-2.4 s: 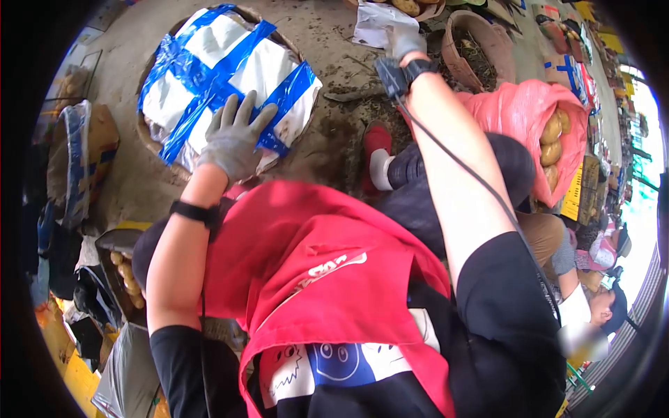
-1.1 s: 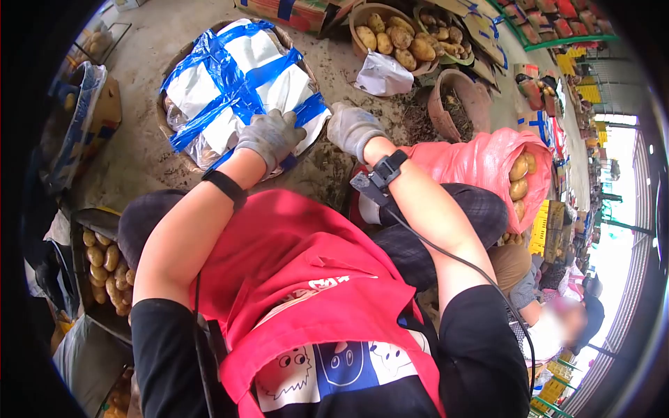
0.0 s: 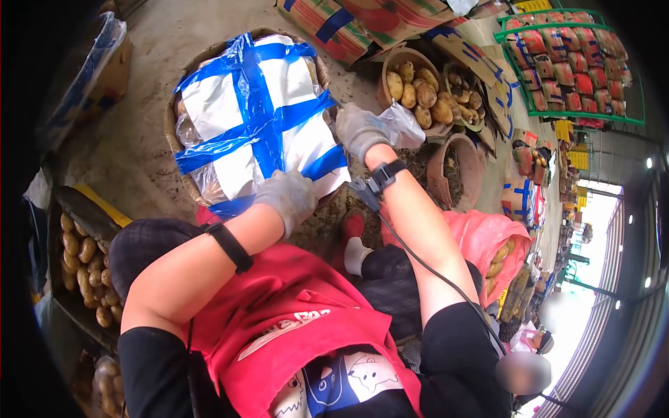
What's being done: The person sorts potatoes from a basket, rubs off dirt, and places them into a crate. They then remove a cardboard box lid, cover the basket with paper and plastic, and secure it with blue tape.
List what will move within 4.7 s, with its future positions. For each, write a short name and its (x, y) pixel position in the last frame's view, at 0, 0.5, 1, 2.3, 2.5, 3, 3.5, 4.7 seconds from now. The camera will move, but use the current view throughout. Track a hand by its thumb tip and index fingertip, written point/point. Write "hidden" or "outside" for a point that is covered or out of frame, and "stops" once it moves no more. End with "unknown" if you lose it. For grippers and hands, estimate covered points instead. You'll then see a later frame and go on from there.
white paper sheet: (261, 117) (257, 120) (248, 122) (230, 136) (236, 139) (233, 149) (238, 157) (256, 161)
blue tape strips: (259, 123) (260, 128) (260, 132) (260, 141) (260, 142) (260, 141) (260, 142) (257, 102)
small dark knife: (337, 103) (323, 57) (309, 39) hidden hidden hidden (163, 82) (313, 264)
left hand: (303, 199)/(298, 192) (305, 206)/(300, 198) (305, 220)/(300, 222) (310, 237)/(300, 220) (305, 234)/(301, 230) (313, 249)/(310, 240) (313, 233)/(310, 224) (273, 204)/(293, 193)
right hand: (340, 111)/(348, 117) (329, 72)/(337, 74) (323, 52)/(330, 54) (244, 33)/(249, 31) (240, 39)/(245, 35) (187, 75)/(193, 73) (204, 70)/(213, 64) (322, 243)/(323, 235)

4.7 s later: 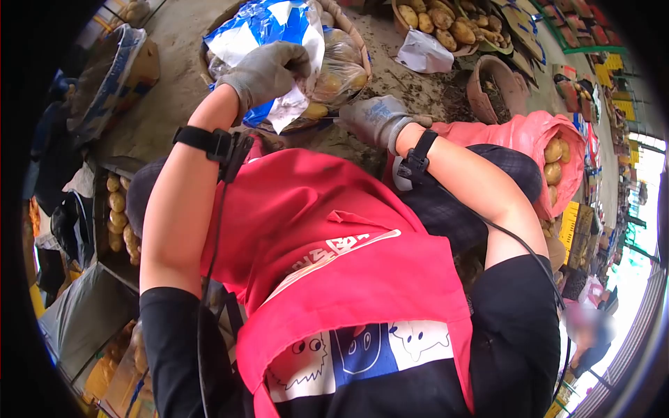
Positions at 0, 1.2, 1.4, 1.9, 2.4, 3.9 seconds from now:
white paper sheet: (270, 47) (293, 62) (293, 59) (258, 45) (250, 40) (326, 35)
blue tape strips: (270, 23) (293, 62) (293, 59) (255, 41) (257, 33) (331, 29)
small dark knife: (330, 119) hidden hidden hidden hidden (410, 88)
left hand: (287, 75)/(305, 65) (275, 88)/(263, 93) (281, 73)/(272, 80) (290, 53)/(290, 65) (288, 61)/(281, 79) (361, 52)/(355, 57)
right hand: (349, 124)/(351, 120) (272, 132)/(276, 129) (264, 130)/(267, 129) (234, 123)/(236, 114) (249, 131)/(245, 128) (343, 49)/(340, 43)

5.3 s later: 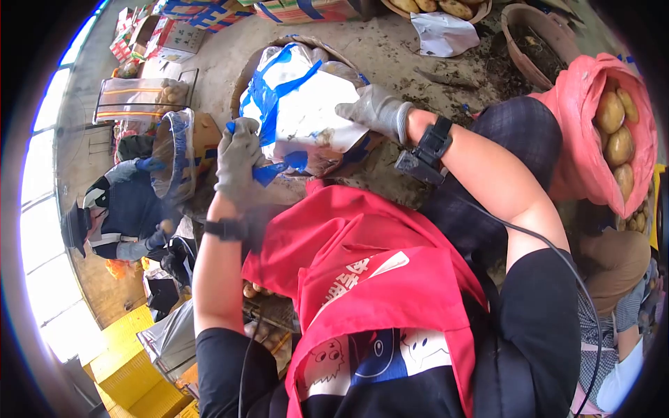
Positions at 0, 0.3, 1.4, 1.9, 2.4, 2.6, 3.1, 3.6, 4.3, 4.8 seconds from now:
white paper sheet: (308, 110) (316, 117) (273, 94) (284, 101) (301, 106) (305, 103) (291, 99) (296, 94) (289, 109) (300, 111)
blue tape strips: (266, 102) (276, 108) (265, 91) (263, 92) (263, 83) (261, 84) (269, 80) (252, 82) (276, 111) (243, 99)
left hand: (246, 127)/(254, 129) (204, 140)/(198, 129) (248, 72)/(244, 72) (248, 62)/(241, 56) (306, 74)/(302, 68) (295, 56)/(294, 60) (173, 93)/(179, 84) (266, 52)/(266, 57) (162, 150)/(161, 151) (195, 127)/(185, 118)
right hand: (333, 108)/(343, 106) (346, 96)/(362, 92) (312, 119)/(289, 107) (314, 121)/(329, 123) (324, 119)/(334, 122) (324, 118)/(333, 119) (320, 113)/(328, 121) (313, 114)/(321, 117) (326, 132)/(330, 132) (353, 109)/(363, 81)

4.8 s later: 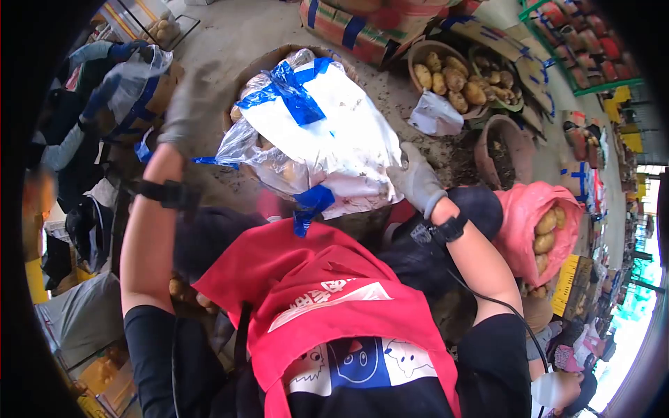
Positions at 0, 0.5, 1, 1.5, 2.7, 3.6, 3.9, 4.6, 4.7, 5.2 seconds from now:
white paper sheet: (334, 136) (316, 132) (298, 117) (260, 116) (406, 189) hidden outside hidden hidden hidden
blue tape strips: (293, 92) (273, 86) (256, 78) (298, 57) (275, 94) stops
clear plastic liner bag: (261, 152) (261, 152) (261, 152) (261, 152) (261, 152) (261, 152) (261, 152) (261, 152) (261, 152) (290, 125)
left hand: (226, 85)/(215, 67) (291, 134)/(286, 136) (263, 106)/(278, 110) (265, 134)/(274, 131) (318, 225)/(317, 199) unknown
right hand: (388, 163)/(401, 143) (280, 120)/(302, 84) (251, 35)/(260, 39) outside (451, 253)/(428, 206) (372, 117)/(348, 93) (344, 116)/(326, 97) (370, 130)/(364, 119) (359, 124)/(358, 115) (302, 118)/(302, 97)

